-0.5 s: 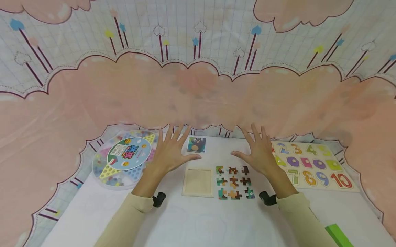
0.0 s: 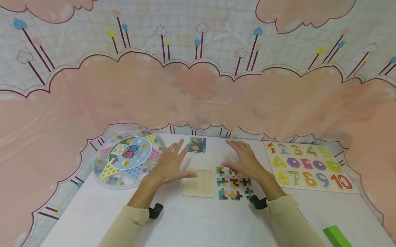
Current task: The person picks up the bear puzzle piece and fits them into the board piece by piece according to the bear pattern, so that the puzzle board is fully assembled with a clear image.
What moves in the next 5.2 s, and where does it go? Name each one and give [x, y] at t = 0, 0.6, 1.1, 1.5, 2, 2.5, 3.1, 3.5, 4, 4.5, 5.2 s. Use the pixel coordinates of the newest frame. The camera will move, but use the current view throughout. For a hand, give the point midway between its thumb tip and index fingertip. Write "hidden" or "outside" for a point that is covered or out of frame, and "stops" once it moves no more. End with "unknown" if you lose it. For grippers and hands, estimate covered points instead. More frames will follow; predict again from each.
green corner puzzle piece: [220, 170] [220, 170] [220, 169] [218, 168] [204, 169] [196, 173] [192, 172] stops
left hand: [189, 158] [185, 182] stops
right hand: [220, 152] [215, 169] [215, 170] [214, 170] [200, 171] [192, 174] [189, 173] [189, 173] [190, 171] [193, 167] [221, 160]

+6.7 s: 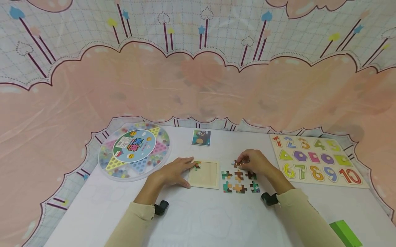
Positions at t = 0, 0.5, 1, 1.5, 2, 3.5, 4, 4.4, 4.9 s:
bear face puzzle piece: [238, 164] [237, 161] [232, 157] [215, 162] [203, 164] stops
right hand: [234, 165] [234, 163] [227, 158] [210, 163] [200, 164] [200, 167] [201, 167] [202, 163] [222, 151]

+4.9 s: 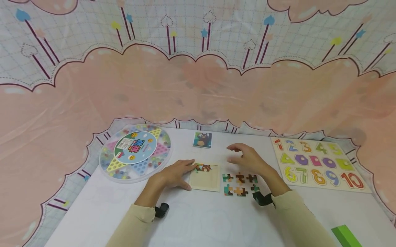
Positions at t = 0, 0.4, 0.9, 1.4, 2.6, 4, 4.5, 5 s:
dark purple corner puzzle piece: [251, 166] [251, 166] [251, 166] [252, 166] [251, 165] [218, 165] [214, 168] [214, 168]
right hand: [223, 154] [240, 155] [245, 164] [245, 167] [245, 166] [214, 164] [208, 170] [207, 171]

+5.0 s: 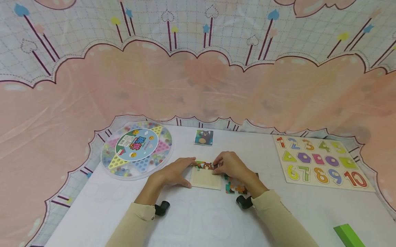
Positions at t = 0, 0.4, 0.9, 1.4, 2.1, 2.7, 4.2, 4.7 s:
teal and brown edge puzzle piece: [229, 176] [229, 176] [229, 176] [229, 176] [229, 176] [229, 176] [227, 167] [216, 169]
right hand: [208, 168] [209, 169] [209, 169] [209, 169] [221, 164] [224, 174] [224, 170] [212, 171]

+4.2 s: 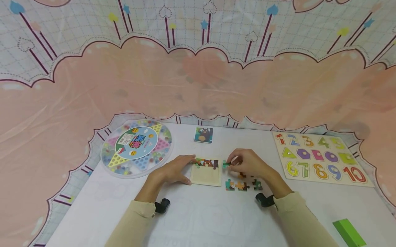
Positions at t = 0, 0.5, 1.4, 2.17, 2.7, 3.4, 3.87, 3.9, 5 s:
teal and brown edge puzzle piece: [226, 165] [215, 167] [198, 168] stops
right hand: [223, 167] [212, 169] [194, 171] [194, 170] [195, 170] [202, 164] [230, 157] [232, 157] [235, 175]

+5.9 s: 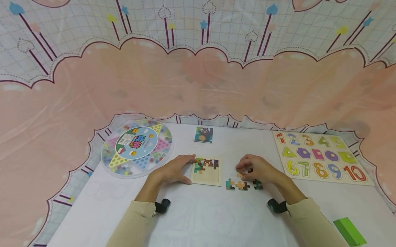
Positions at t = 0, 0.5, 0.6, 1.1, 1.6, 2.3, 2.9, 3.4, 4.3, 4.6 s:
brown bear belly puzzle piece: [241, 172] [234, 163] [232, 163] [218, 166] [208, 168] [205, 169] stops
right hand: [234, 174] [228, 164] [226, 163] [212, 167] [201, 169] [200, 171] [201, 170] [201, 170] [243, 158] [248, 166]

